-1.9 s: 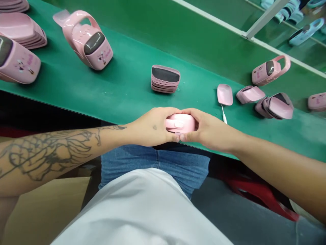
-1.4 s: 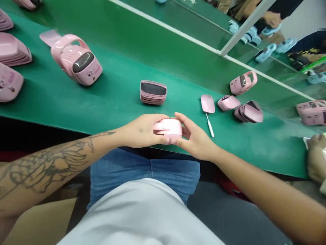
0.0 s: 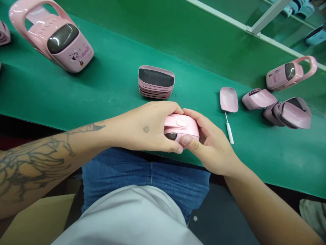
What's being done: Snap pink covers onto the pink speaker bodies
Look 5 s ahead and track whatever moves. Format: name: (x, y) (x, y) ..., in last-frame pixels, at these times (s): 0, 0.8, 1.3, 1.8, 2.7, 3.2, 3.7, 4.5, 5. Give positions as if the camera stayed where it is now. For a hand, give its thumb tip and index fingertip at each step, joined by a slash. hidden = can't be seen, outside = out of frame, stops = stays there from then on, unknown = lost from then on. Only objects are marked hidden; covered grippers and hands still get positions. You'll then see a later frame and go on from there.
pink speaker with handle: (181, 129) (187, 134) (186, 132) (199, 141) (185, 146) (188, 147) (185, 144) (165, 127) (152, 141)
left hand: (183, 149)/(184, 122) (187, 149)/(183, 132) (193, 146)/(193, 117) (193, 161)/(193, 124) (181, 175)/(190, 126) (189, 177)/(193, 131) (177, 144)/(190, 127) (141, 108)/(153, 117) (113, 127)/(142, 120)
right hand: (179, 137)/(181, 112) (180, 151)/(180, 112) (192, 137)/(190, 106) (205, 160)/(223, 132) (181, 162)/(183, 128) (184, 161)/(187, 131) (177, 163)/(191, 132) (161, 155)/(183, 121) (156, 161)/(170, 124)

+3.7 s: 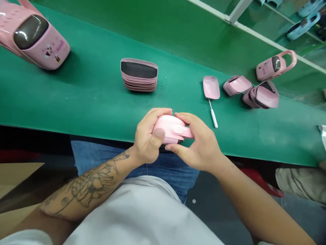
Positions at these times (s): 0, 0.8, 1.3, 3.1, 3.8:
pink speaker with handle: (171, 130) (151, 118) (139, 131) outside (169, 133)
left hand: (160, 128)/(174, 114) (127, 102)/(140, 110) (98, 118)/(128, 112) (158, 202)/(182, 189) (160, 160)/(152, 111)
right hand: (165, 149)/(176, 119) (149, 142)/(168, 111) (145, 147)/(156, 114) (167, 172)/(148, 177) (233, 121)/(179, 112)

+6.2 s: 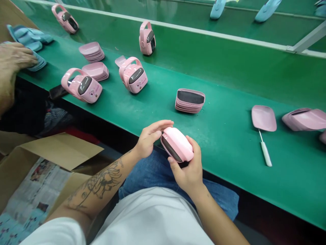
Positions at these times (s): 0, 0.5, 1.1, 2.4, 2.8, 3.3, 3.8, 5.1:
pink speaker with handle: (177, 145) (184, 138) (187, 138) (194, 143) (198, 142) (185, 139) (186, 163) (175, 191)
left hand: (163, 130)/(172, 123) (172, 144)/(175, 123) (168, 137)/(178, 131) (206, 161)/(210, 134) (200, 148)/(202, 137) (158, 108)/(176, 120) (183, 178)/(193, 141) (175, 220)/(176, 169)
right hand: (169, 157)/(188, 137) (182, 154)/(200, 134) (183, 153)/(203, 128) (180, 148)/(190, 136) (182, 145)/(189, 134) (182, 161)/(202, 128) (172, 183)/(184, 147) (172, 209)/(174, 176)

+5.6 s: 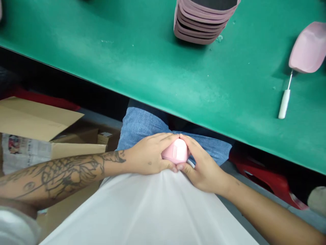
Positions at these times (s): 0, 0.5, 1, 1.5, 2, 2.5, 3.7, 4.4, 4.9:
pink speaker with handle: (176, 151) (176, 139) (197, 128) hidden hidden hidden hidden hidden hidden
left hand: (177, 166)/(178, 136) (181, 154)/(181, 133) (155, 106)/(174, 99) (228, 54)/(254, 92) unknown
right hand: (175, 165)/(176, 135) (179, 149)/(178, 128) (173, 142)/(215, 105) unknown

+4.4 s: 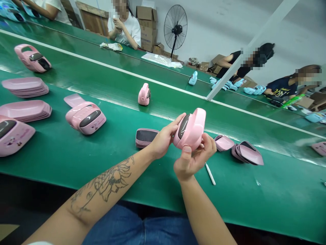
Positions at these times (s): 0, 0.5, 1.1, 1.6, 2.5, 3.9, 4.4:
pink speaker with handle: (189, 130) (190, 130) (194, 128) (195, 109) (208, 131) stops
pink speaker with handle: (145, 95) (145, 95) (145, 95) (145, 95) (138, 113) (149, 205) (140, 210)
pink cover with black lining: (147, 135) (147, 135) (147, 135) (147, 135) (150, 137) (177, 169) (152, 201)
left hand: (179, 127)/(189, 114) (181, 128)/(188, 113) (186, 136)/(185, 112) (145, 103)/(141, 97) (138, 110)/(138, 115) (138, 189)/(151, 195) (127, 174)/(149, 190)
right hand: (186, 148)/(203, 133) (188, 151)/(203, 134) (191, 136)/(199, 130) (192, 102)/(197, 101) (159, 134)/(159, 134) (189, 175)/(187, 168) (163, 229)/(159, 221)

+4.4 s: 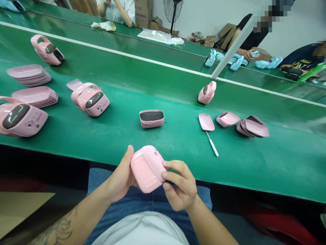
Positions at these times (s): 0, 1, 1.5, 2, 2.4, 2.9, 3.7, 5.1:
pink speaker with handle: (147, 169) (151, 170) (150, 172) (151, 173) (152, 173) (153, 175) (157, 174) (157, 173)
pink cover with black lining: (157, 162) (160, 172) (159, 175) (160, 177) (161, 177) (162, 178) (166, 176) (163, 176)
left hand: (134, 144)/(155, 159) (157, 172)/(161, 155) (158, 177)/(162, 157) (159, 179)/(158, 153) (161, 182)/(159, 154) (164, 183)/(161, 158) (167, 179)/(166, 158) (169, 173)/(165, 158)
right hand: (169, 184)/(164, 175) (154, 197)/(163, 154) (154, 200)/(161, 157) (156, 196)/(162, 157) (157, 197)/(162, 158) (158, 201)/(162, 160) (162, 197)/(166, 159) (155, 210)/(166, 158)

